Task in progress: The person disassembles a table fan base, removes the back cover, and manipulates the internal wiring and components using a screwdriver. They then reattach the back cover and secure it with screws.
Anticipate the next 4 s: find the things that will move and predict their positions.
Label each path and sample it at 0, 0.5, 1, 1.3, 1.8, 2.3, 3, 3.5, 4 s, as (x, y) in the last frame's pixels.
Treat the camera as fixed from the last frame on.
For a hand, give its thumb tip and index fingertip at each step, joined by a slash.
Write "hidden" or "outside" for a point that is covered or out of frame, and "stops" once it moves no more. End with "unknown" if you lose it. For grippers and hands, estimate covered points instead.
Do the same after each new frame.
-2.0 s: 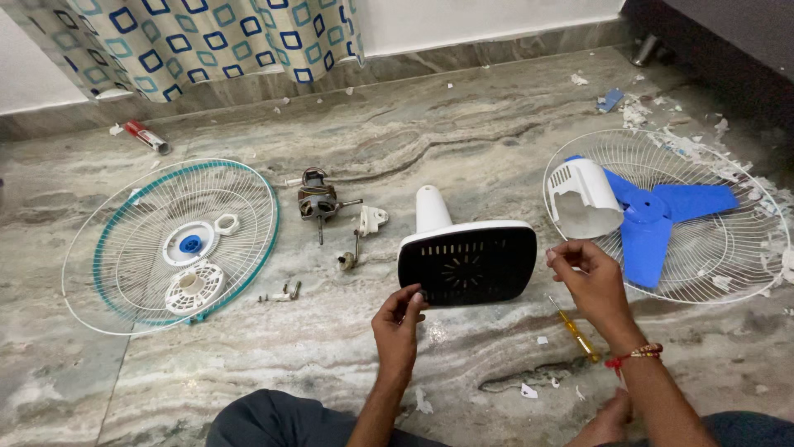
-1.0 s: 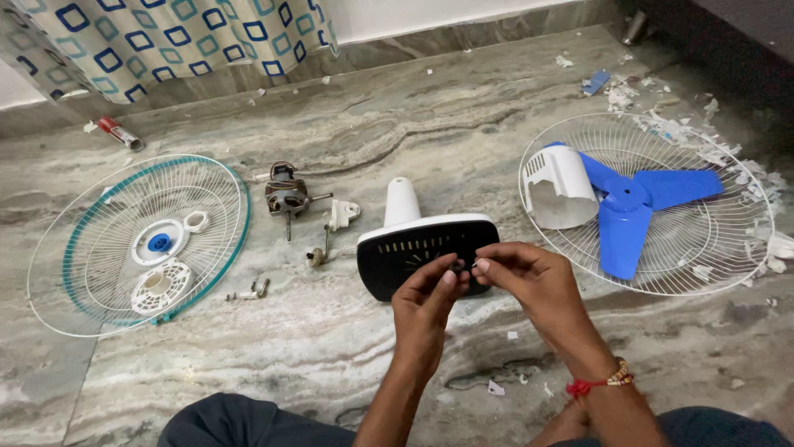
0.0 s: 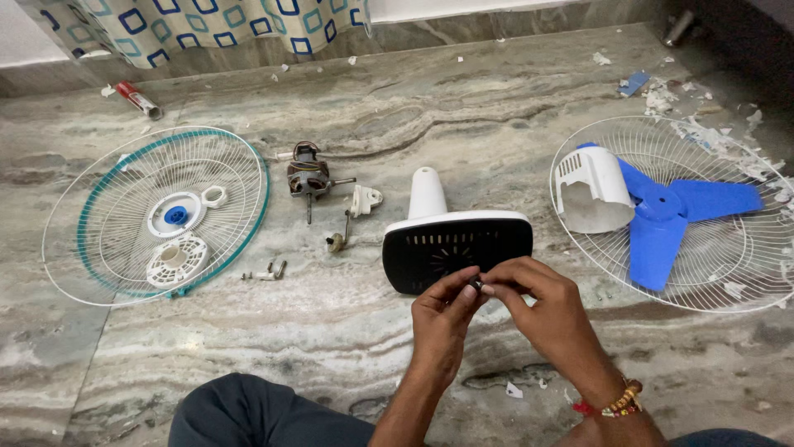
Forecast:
small black rubber foot with screw: (478, 283) (481, 284) (500, 280) (539, 251) (531, 236) (522, 234) (520, 231) (521, 231) (522, 221)
left hand: (472, 287)/(475, 272) (476, 293)/(474, 272) (490, 278)/(476, 245) (499, 238)/(489, 199) (499, 248)/(463, 228) (498, 247)/(461, 232) (497, 247)/(461, 233) (512, 246)/(463, 228) (516, 242)/(463, 232)
right hand: (492, 289)/(488, 276) (491, 289)/(486, 268) (509, 287)/(507, 270) (537, 265)/(538, 246) (530, 252)/(531, 237) (523, 252)/(522, 239) (527, 249)/(531, 235) (528, 245)/(529, 240) (558, 237)/(556, 229)

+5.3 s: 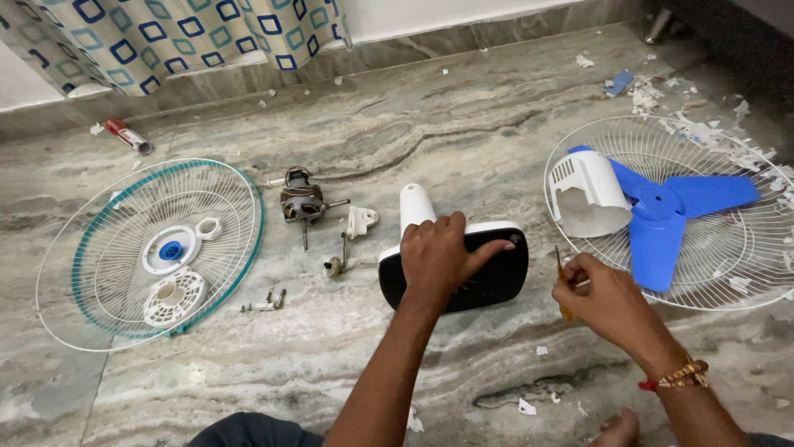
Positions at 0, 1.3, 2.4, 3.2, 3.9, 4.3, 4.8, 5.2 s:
yellow-handled screwdriver: (563, 288) (543, 272) (539, 258) (532, 275) (536, 263) (537, 260) (543, 269) (544, 269)
right hand: (555, 289)/(567, 283) (538, 281)/(549, 272) (536, 277)/(546, 269) (530, 269)/(529, 279) (537, 272)/(538, 273) (540, 271)/(541, 270) (532, 274)/(544, 266) (534, 271)/(545, 261)

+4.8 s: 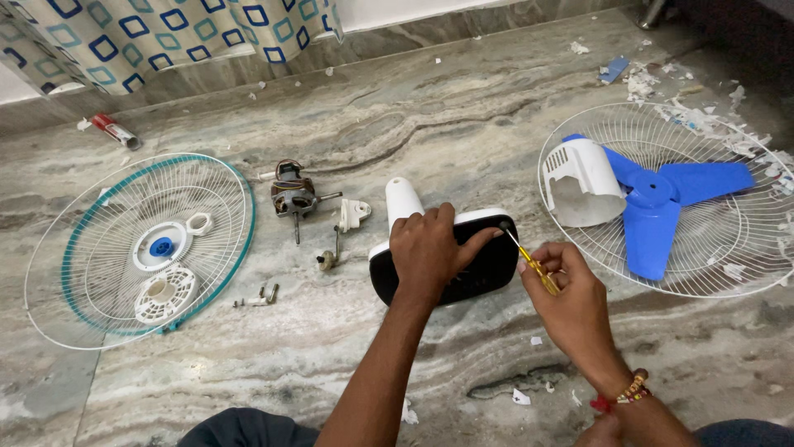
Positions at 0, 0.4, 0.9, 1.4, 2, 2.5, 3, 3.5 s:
left hand: (498, 232)/(447, 231) (499, 232)/(447, 231) (500, 234)/(448, 233) (501, 232)/(449, 232) (500, 234)/(448, 233) (500, 232)/(448, 233) (496, 231)/(447, 217) (498, 231)/(452, 200)
right hand: (524, 267)/(536, 259) (525, 264)/(536, 254) (523, 268)/(534, 264) (526, 260)/(530, 262) (540, 261)/(540, 263) (523, 267)/(538, 261) (519, 265)/(534, 261) (517, 264)/(533, 260)

